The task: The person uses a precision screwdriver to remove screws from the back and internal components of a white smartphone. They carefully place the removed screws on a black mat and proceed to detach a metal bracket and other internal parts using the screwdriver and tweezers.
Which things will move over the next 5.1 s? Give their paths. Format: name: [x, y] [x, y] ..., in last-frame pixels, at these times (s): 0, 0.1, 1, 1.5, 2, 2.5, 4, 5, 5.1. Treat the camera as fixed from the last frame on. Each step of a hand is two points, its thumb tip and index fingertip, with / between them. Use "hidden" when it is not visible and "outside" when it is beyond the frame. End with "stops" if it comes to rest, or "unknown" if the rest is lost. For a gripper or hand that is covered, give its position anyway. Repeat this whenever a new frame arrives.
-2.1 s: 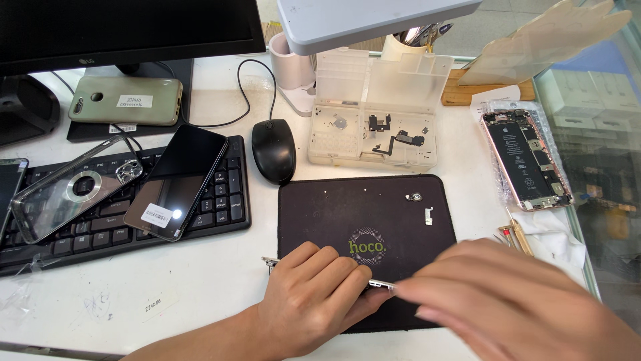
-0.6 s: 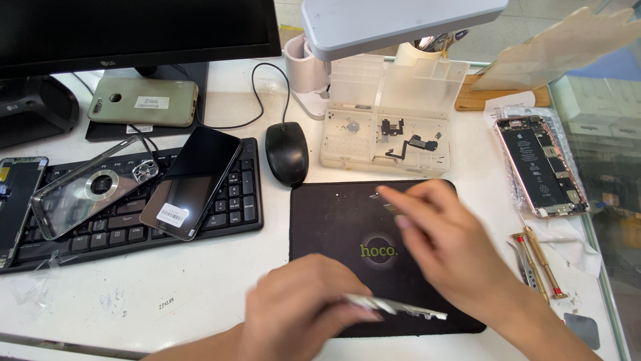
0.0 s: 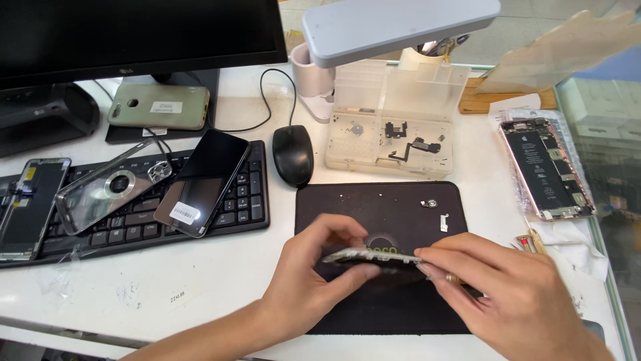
white smartphone screen assembly: [391, 258] [396, 263] [395, 282] [388, 277] hidden hidden [397, 279] stops
gold precision screwdriver with black cap: [451, 278] [437, 284] [452, 253] [404, 252] hidden hidden [390, 262] [398, 242] [398, 241]
left hand: [369, 276]/[360, 239] [371, 278]/[368, 253] [370, 290]/[379, 268] [371, 285]/[383, 266] [366, 282]/[379, 265] [354, 276]/[358, 277] [374, 291]/[382, 271] stops
right hand: [428, 282]/[422, 261] [427, 284]/[417, 258] [441, 271]/[420, 254] [391, 270]/[418, 196] [371, 304]/[362, 282] [375, 318]/[358, 290] [429, 284]/[415, 266] [395, 261]/[398, 188] [394, 258]/[399, 185]

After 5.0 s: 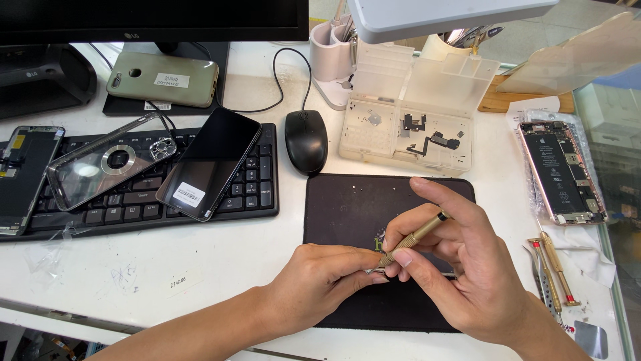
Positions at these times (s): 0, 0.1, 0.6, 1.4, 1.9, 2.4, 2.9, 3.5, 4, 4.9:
white smartphone screen assembly: [401, 273] [400, 273] [407, 282] [408, 283] [402, 272] [399, 275] [396, 274] [393, 272] [391, 271] [405, 291]
gold precision screwdriver with black cap: [413, 239] [413, 238] [414, 199] [457, 225] [492, 246] [460, 251] [421, 287] hidden hidden [384, 199]
left hand: [380, 282]/[390, 267] [380, 283]/[389, 266] [378, 291]/[388, 271] [379, 291]/[390, 272] [390, 285]/[393, 258] [402, 290]/[404, 274] [398, 286]/[404, 271] [393, 285]/[398, 268] [400, 282]/[405, 266] [387, 308]/[388, 291]
right hand: [407, 258]/[417, 184] [407, 255]/[419, 180] [398, 205]/[402, 181] [395, 217]/[363, 198] [477, 251]/[502, 173] [444, 269]/[482, 202] [407, 309]/[436, 279] [415, 324]/[398, 272] [436, 297]/[396, 245] [396, 212]/[379, 197]

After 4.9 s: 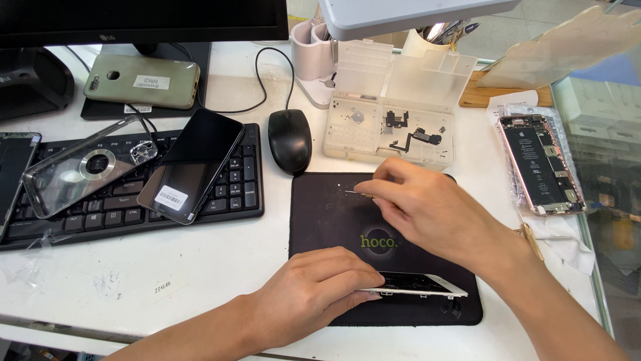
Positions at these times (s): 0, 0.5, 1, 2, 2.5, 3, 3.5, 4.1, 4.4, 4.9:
white smartphone screen assembly: [391, 285] [391, 284] [376, 272] [393, 263] [396, 265] [398, 259] [399, 259] [398, 261] [398, 262] [373, 282]
gold precision screwdriver with black cap: [369, 196] [410, 204] [464, 216] [488, 250] [475, 256] [462, 262] [450, 268] [463, 256] [468, 263] [447, 214]
left hand: [374, 303]/[374, 285] [375, 303]/[375, 286] [362, 281]/[370, 258] [414, 279]/[379, 277] [412, 277]/[377, 277] [415, 272]/[380, 273] [415, 273]/[381, 272] [416, 273]/[380, 272] [416, 278]/[383, 271] [376, 317]/[380, 284]
right hand: [381, 207]/[365, 194] [385, 217]/[354, 195] [447, 227]/[443, 177] [472, 260]/[532, 210] [436, 300]/[459, 281] [445, 289]/[438, 249] [456, 299]/[439, 255] [452, 282]/[445, 232] [459, 289]/[443, 235] [429, 223]/[432, 205]

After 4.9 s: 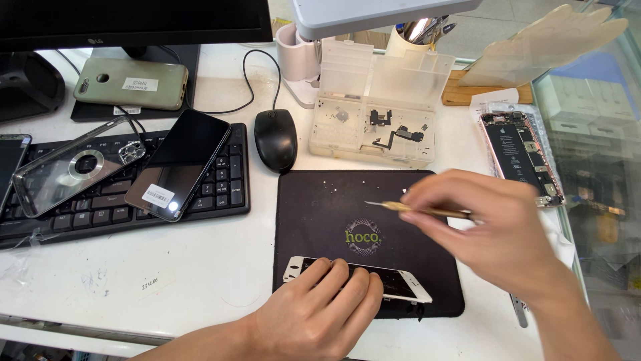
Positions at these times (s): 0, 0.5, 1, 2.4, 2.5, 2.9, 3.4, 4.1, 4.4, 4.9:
white smartphone screen assembly: [359, 279] [361, 281] [360, 280] [354, 283] [353, 281] [353, 279] [352, 280] [349, 282] [353, 285] [357, 321]
gold precision screwdriver with black cap: [429, 211] hidden hidden [418, 308] [410, 334] [429, 356] [425, 353] [421, 351] [421, 351] hidden
left hand: [362, 312]/[365, 281] [369, 313]/[371, 283] [373, 310]/[373, 282] [325, 241]/[388, 254] [316, 236]/[388, 253] [314, 238]/[377, 246] [316, 241]/[371, 241] [329, 245]/[355, 236] [309, 248]/[375, 245] [309, 280]/[404, 298]
right hand: [412, 220]/[414, 202] [366, 219]/[333, 199] [373, 229]/[337, 205] [392, 305]/[394, 281] [384, 321]/[388, 301] [373, 347]/[368, 329] [385, 352]/[370, 336] [396, 344]/[390, 296] [383, 348]/[395, 295] [391, 351]/[400, 324]

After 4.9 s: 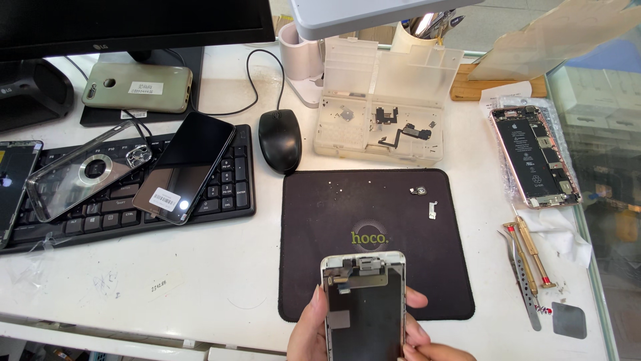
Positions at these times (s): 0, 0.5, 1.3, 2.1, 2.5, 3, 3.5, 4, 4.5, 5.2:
gold precision screwdriver with black cap: hidden hidden [442, 295] [445, 292] [447, 295] [447, 292] [447, 289] [459, 289] [439, 285] [435, 285]
left hand: [316, 282]/[412, 300] [335, 282]/[375, 263] [368, 303]/[373, 275] [364, 304]/[368, 280] [368, 311]/[370, 287] [368, 306]/[370, 276] stops
right hand: [401, 351]/[410, 324] [430, 351]/[428, 325] [458, 299]/[461, 281] [444, 299]/[446, 279] [445, 298]/[440, 285] [443, 296]/[442, 262] [441, 299]/[436, 262] [447, 299]/[448, 276] [446, 295]/[441, 275] [442, 295]/[435, 273]

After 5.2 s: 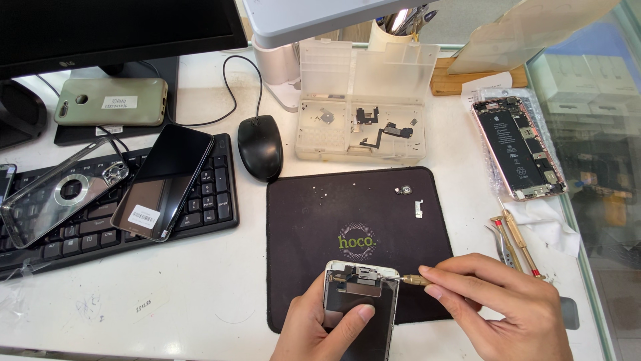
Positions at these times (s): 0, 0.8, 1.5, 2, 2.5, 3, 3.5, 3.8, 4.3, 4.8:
white smartphone screen assembly: [360, 323] [359, 322] [317, 320] [286, 321] [273, 315] [323, 296] [357, 274] [356, 267] [354, 268] [351, 268]
gold precision screwdriver with black cap: [426, 282] [432, 279] [415, 249] [365, 231] [325, 216] [351, 268] [378, 324] [395, 360] [390, 357] [390, 356]
left hand: [364, 305]/[363, 277] [364, 304]/[363, 277] [319, 304]/[320, 275] [285, 293]/[284, 271] [270, 281]/[270, 259] [307, 279]/[319, 233] [319, 226]/[361, 225] [325, 217]/[358, 217] [323, 223]/[354, 221] [320, 225]/[352, 215]
right hand: [434, 291]/[425, 269] [435, 289]/[434, 265] [422, 262]/[408, 235] [398, 246]/[360, 208] [343, 242]/[308, 197] [401, 330]/[394, 300] [389, 345]/[383, 322] [391, 343]/[379, 312] [372, 338]/[373, 313] [372, 336]/[371, 311]

